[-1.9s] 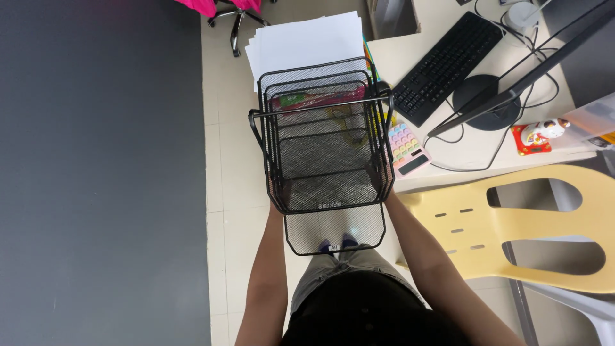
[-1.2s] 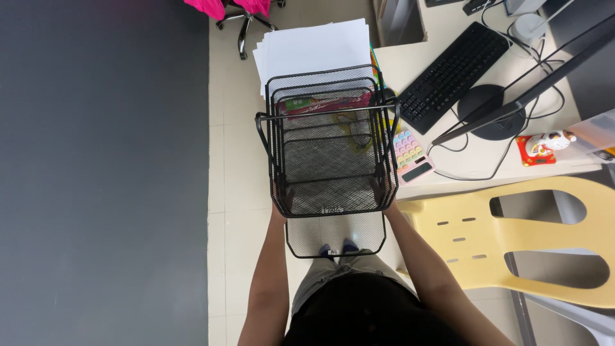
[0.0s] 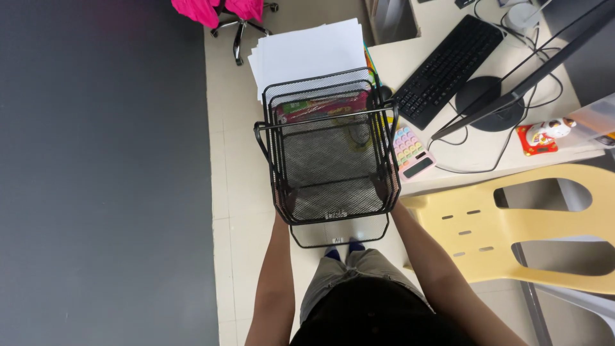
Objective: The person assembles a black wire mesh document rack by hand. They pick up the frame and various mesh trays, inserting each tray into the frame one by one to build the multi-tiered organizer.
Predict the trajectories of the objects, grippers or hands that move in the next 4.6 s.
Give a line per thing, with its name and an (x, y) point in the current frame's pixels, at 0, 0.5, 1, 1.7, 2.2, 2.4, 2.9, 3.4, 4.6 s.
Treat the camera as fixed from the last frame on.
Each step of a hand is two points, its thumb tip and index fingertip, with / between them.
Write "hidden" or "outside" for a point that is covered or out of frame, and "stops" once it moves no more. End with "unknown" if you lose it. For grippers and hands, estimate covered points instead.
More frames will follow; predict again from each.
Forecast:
black mesh tray labeled A4: (333, 185) (333, 184) (332, 183) (325, 177) (325, 175) (325, 173) (331, 171) (332, 174) (323, 157)
left hand: (295, 184)/(283, 171) (281, 191)/(285, 178) (293, 186)/(288, 179) (280, 194)/(279, 182) (287, 187)/(282, 182) (270, 186)/(275, 178) (286, 199)/(283, 179) (273, 194)/(280, 183) (272, 192)/(277, 181)
right hand: (369, 173)/(376, 167) (369, 180)/(376, 167) (375, 177)/(375, 172) (365, 176)/(368, 167) (364, 173)/(367, 170) (365, 172)/(369, 170) (372, 183)/(375, 171) (370, 180)/(374, 178) (385, 169)/(374, 165)

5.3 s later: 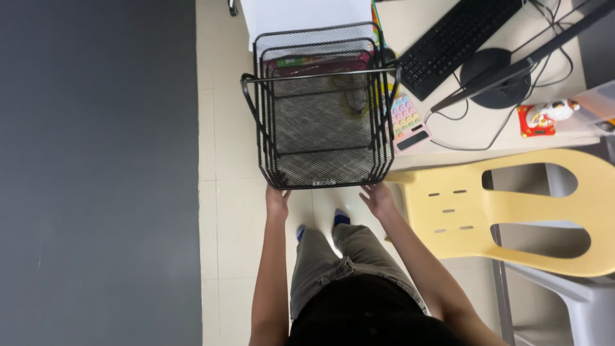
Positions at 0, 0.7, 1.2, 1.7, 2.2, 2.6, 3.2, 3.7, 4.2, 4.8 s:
black wire mesh document rack: (321, 111) (321, 111) (323, 74) (334, 101) (372, 143) (393, 125) (491, 220) outside (543, 307) (557, 289)
left hand: (273, 178)/(278, 172) (258, 114)/(265, 106) (276, 73)/(268, 57) (272, 88)/(266, 71) (303, 82)/(302, 66) (348, 38)/(349, 28) (403, 126)/(414, 115) (511, 252)/(524, 243) (486, 225)/(485, 221) (505, 218)/(507, 214)
right hand: (375, 177)/(367, 175) (424, 135)/(429, 123) (396, 82)/(419, 63) (421, 111)/(417, 106) (442, 163)/(439, 157) (423, 187)/(419, 180) (521, 294)/(505, 288) outside (528, 342)/(515, 336) (536, 324)/(525, 318)

